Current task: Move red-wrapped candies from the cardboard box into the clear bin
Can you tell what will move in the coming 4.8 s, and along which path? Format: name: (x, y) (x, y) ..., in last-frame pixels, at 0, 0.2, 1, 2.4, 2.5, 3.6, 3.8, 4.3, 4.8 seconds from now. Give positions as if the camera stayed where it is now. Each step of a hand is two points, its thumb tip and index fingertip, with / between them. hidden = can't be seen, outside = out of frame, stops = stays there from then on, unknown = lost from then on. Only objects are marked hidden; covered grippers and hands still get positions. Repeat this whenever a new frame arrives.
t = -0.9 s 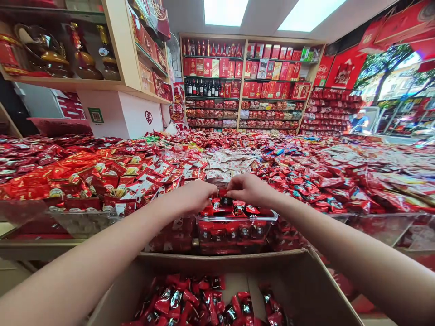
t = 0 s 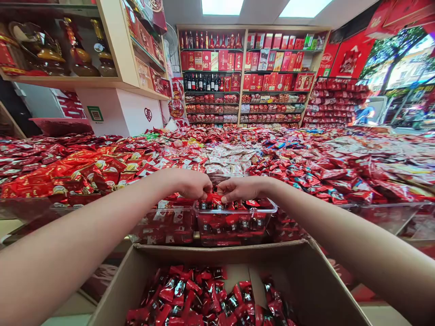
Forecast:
left hand: (203, 198)/(206, 201) (204, 202)/(208, 205) (204, 202)/(208, 206) (206, 204)/(208, 207) (207, 204)/(210, 208) (203, 205)/(212, 209) (203, 199)/(211, 204) unknown
right hand: (222, 203)/(226, 201) (222, 206)/(224, 203) (227, 206)/(227, 206) (215, 209)/(225, 210) (213, 209)/(223, 209) (216, 208)/(222, 210) (216, 205)/(222, 207) outside/(226, 307) outside/(229, 323)

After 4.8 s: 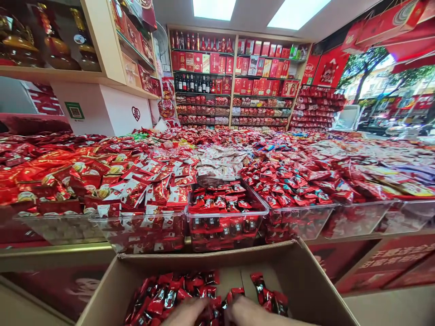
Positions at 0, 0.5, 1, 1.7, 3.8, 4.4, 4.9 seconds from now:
red and black wrapped candy: hidden (217, 294) (214, 294) (247, 194) (219, 199) (219, 204) (217, 205)
left hand: outside/(219, 297) (216, 290)/(218, 279) (211, 295)/(208, 276) (209, 293)/(209, 274) unknown
right hand: outside (224, 286)/(225, 289) (225, 295)/(222, 282) (255, 202)/(248, 198) (226, 209)/(218, 204) (223, 209)/(217, 201) (225, 211)/(216, 206)

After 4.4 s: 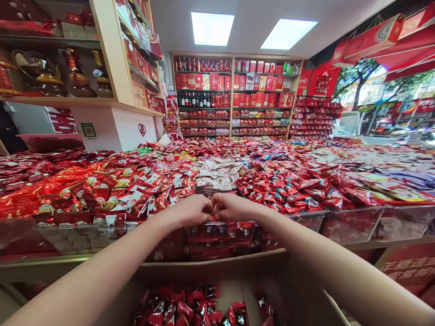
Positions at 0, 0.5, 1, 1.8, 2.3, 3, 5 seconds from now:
left hand: (207, 218)/(212, 219) (204, 220)/(207, 223) (201, 219)/(209, 221) (202, 269)/(210, 276) unknown
right hand: (218, 217)/(212, 209) (220, 219)/(211, 214) (220, 219)/(213, 214) (233, 275)/(229, 277) unknown

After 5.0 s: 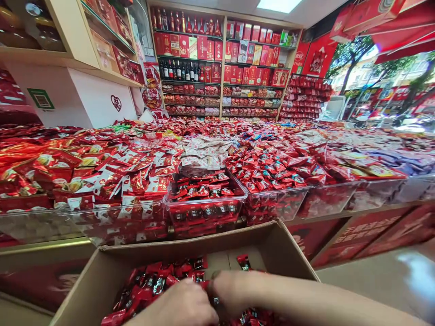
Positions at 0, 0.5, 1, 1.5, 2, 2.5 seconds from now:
red and black wrapped candy: hidden hidden hidden (201, 275) (234, 184) (222, 191)
right hand: (221, 322)/(216, 304) (207, 319)/(206, 317) (210, 321)/(208, 320) (202, 262)/(202, 261) (242, 186)/(234, 185) (236, 192)/(229, 194)

